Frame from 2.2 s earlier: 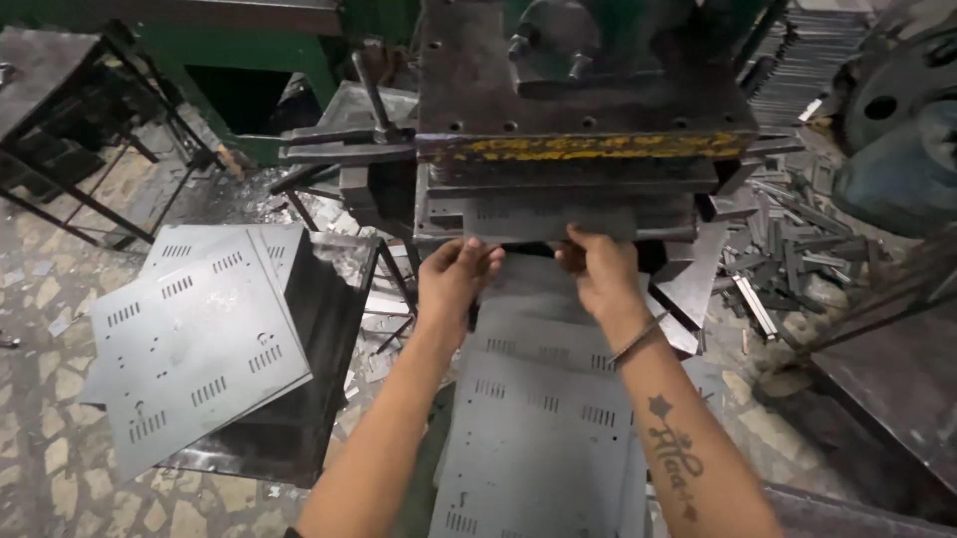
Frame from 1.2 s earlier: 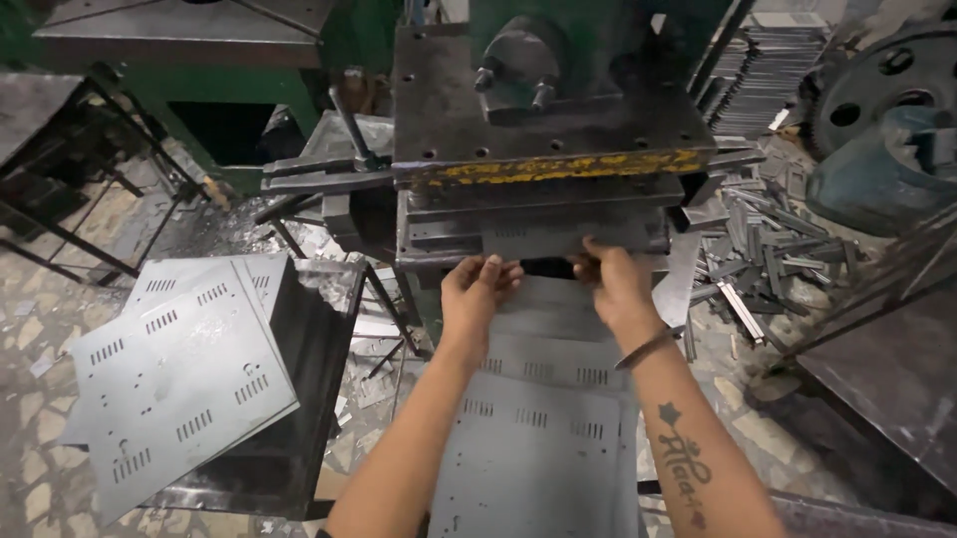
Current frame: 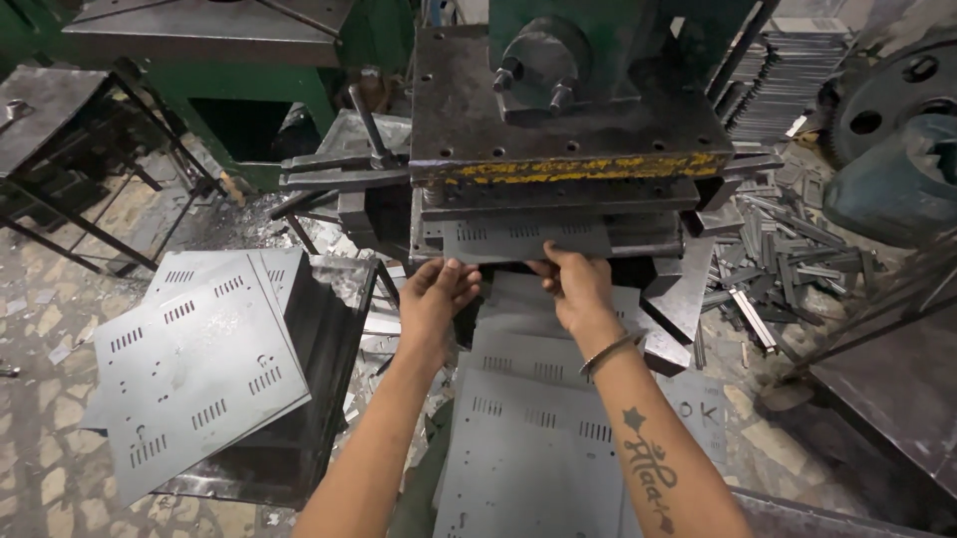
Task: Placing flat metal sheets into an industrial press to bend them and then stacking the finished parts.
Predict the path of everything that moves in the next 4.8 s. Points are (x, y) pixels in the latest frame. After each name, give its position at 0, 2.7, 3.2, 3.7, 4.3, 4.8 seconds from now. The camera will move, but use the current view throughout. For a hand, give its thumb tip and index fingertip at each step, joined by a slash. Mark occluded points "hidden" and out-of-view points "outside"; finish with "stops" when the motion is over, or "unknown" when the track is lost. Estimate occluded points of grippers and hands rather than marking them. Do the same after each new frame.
slotted grey metal sheet: (526, 239) (509, 466) stops
slotted grey metal sheet: (194, 366) (133, 402) (199, 388) (144, 428) (357, 296) (508, 323)
left hand: (449, 261)/(456, 260) outside/(20, 497) (191, 378)/(131, 374) outside/(42, 536) (308, 401)/(293, 367) (436, 381)/(418, 351)
right hand: (545, 243)/(550, 250) (552, 476)/(540, 490) unknown

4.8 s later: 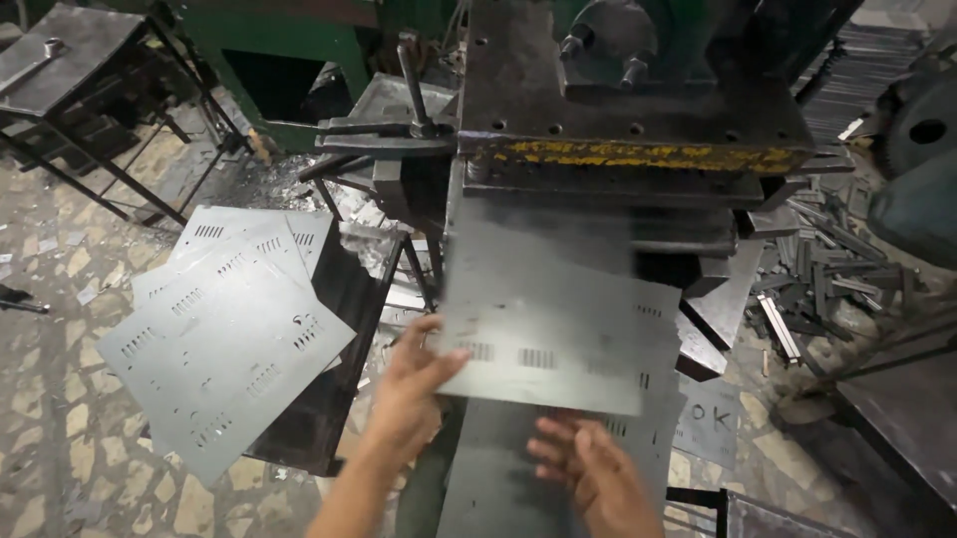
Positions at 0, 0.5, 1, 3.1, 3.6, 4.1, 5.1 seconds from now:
slotted grey metal sheet: (541, 306) (612, 232) (598, 223) (543, 475) stops
slotted grey metal sheet: (227, 359) (227, 359) (227, 359) (227, 359) (160, 394) (359, 331) (599, 228)
left hand: (462, 359)/(445, 326) (536, 256)/(542, 258) (511, 241)/(519, 244) (440, 390)/(437, 366) (95, 448)/(103, 476) (283, 357)/(299, 352) (520, 240)/(511, 247)
right hand: (588, 435)/(559, 424) (637, 247)/(636, 261) (618, 226)/(622, 235) (607, 531)/(590, 534) (595, 453)/(569, 461) (539, 482)/(520, 464) (622, 239)/(622, 245)

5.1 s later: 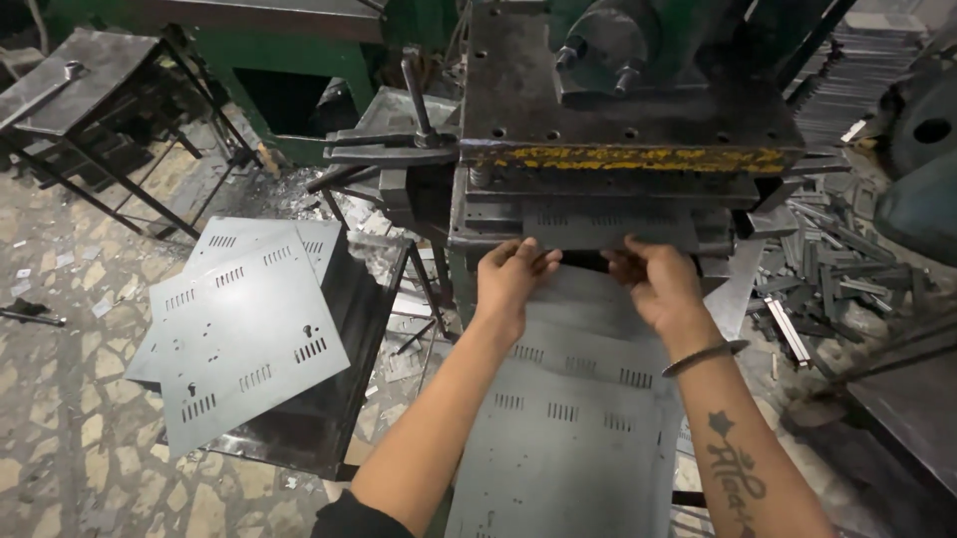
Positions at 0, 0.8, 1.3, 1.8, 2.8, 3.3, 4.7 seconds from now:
slotted grey metal sheet: (606, 227) (574, 224) (580, 231) (601, 327) (555, 465) stops
slotted grey metal sheet: (244, 332) (244, 332) (244, 332) (244, 332) (187, 377) (552, 316) (604, 230)
left hand: (528, 240)/(519, 247) (493, 237)/(493, 239) (498, 234)/(490, 237) (510, 414)/(521, 384) (91, 440)/(123, 437) (470, 319)/(476, 310) (516, 244)/(512, 245)
right hand: (630, 239)/(630, 245) (592, 235)/(594, 244) (595, 235)/(596, 240) (622, 441)/(611, 427) (620, 479)/(597, 480) (582, 424)/(559, 402) (624, 237)/(629, 245)

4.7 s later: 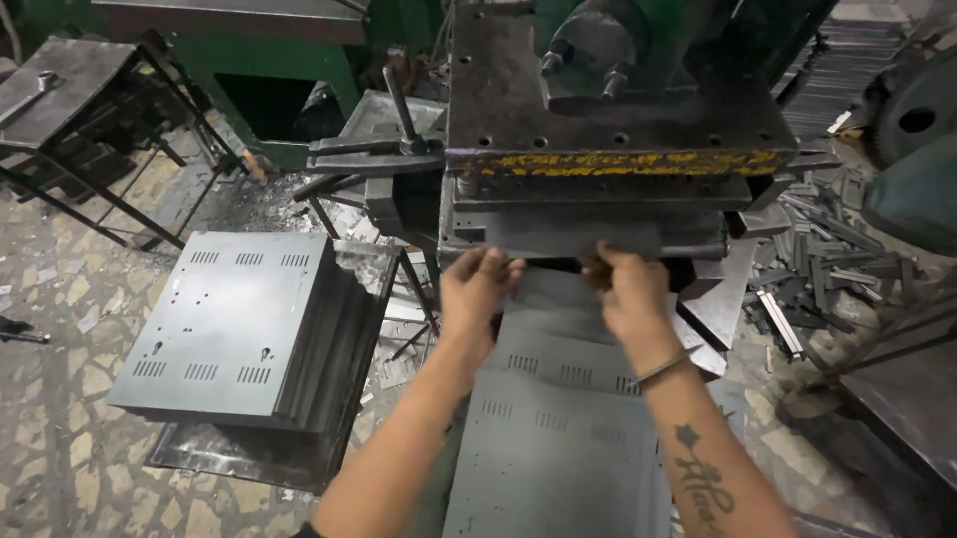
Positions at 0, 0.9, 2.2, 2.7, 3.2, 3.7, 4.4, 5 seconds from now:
slotted grey metal sheet: (574, 236) (557, 235) (528, 476) stops
slotted grey metal sheet: (224, 321) (224, 321) (224, 321) (221, 322) (163, 368) (513, 319) (590, 236) (556, 237)
left hand: (491, 252)/(489, 253) (479, 251)/(481, 250) (385, 358)/(385, 353) (133, 345)/(112, 369) (129, 449)/(148, 433) (440, 354)/(433, 335) (514, 250)/(516, 252) (473, 256)/(475, 252)
right hand: (601, 241)/(607, 249) (589, 241)/(596, 251) (656, 506)/(627, 511) (628, 466)/(602, 473) (584, 480)/(560, 483) (574, 410)/(551, 431) (618, 240)/(619, 248) (578, 247)/(582, 254)

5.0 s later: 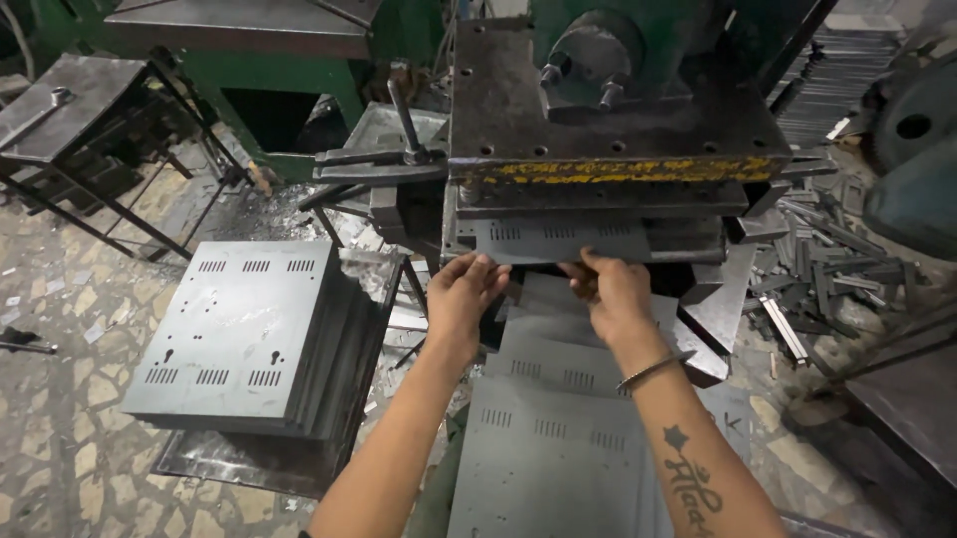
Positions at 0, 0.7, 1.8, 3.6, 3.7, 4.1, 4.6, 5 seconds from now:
slotted grey metal sheet: (562, 239) (563, 241) (553, 475) stops
slotted grey metal sheet: (233, 326) (233, 326) (233, 326) (228, 338) (231, 355) (222, 349) (397, 323) (388, 333)
left hand: (480, 259)/(482, 255) (483, 256)/(482, 253) (436, 379)/(440, 367) (193, 383)/(144, 411) (194, 407)/(189, 425) (164, 411)/(178, 403) (315, 390)/(328, 384) (287, 401)/(302, 392)
right hand: (583, 250)/(588, 257) (585, 244)/(597, 257) outside (689, 398)/(689, 361) (641, 387)/(669, 357) (577, 402)/(583, 369) (528, 479)/(523, 429) (563, 496)/(552, 457)

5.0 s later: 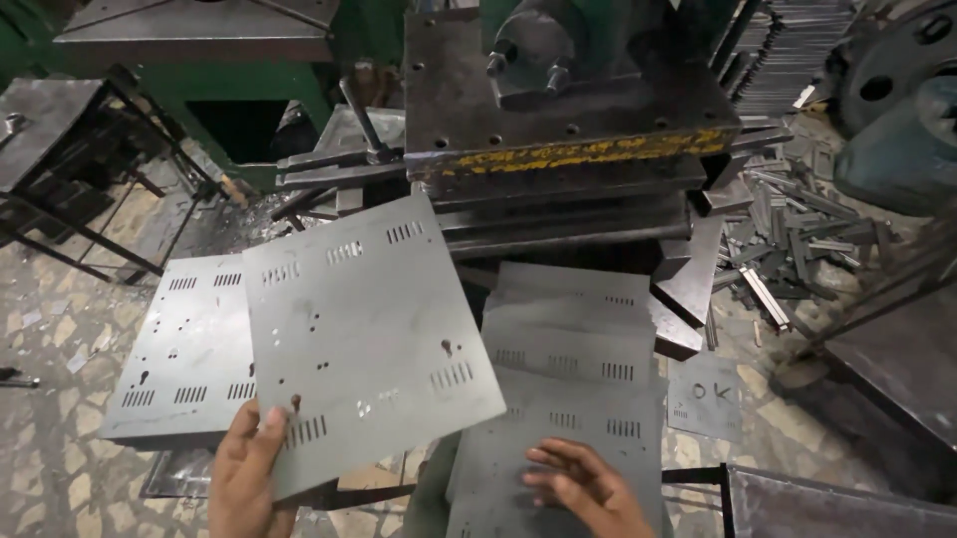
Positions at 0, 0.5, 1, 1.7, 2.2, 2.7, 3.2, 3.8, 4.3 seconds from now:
slotted grey metal sheet: (366, 341) (443, 307) (568, 230) (597, 218) (534, 228) (531, 226) (530, 230) (569, 430) (557, 475)
left hand: (272, 418)/(287, 408) (367, 351)/(371, 334) (500, 261)/(506, 271) (524, 240)/(533, 246) (460, 247)/(469, 249) (453, 247)/(463, 250) (455, 243)/(458, 246) (446, 451)/(439, 442) (548, 350)/(537, 318)
right hand: (556, 482)/(543, 446) (565, 436)/(543, 415) (605, 255)/(605, 262) (652, 230)/(652, 230) (591, 235)/(596, 240) (585, 234)/(588, 244) (582, 231)/(583, 238) (643, 529)/outside (643, 409)/(630, 396)

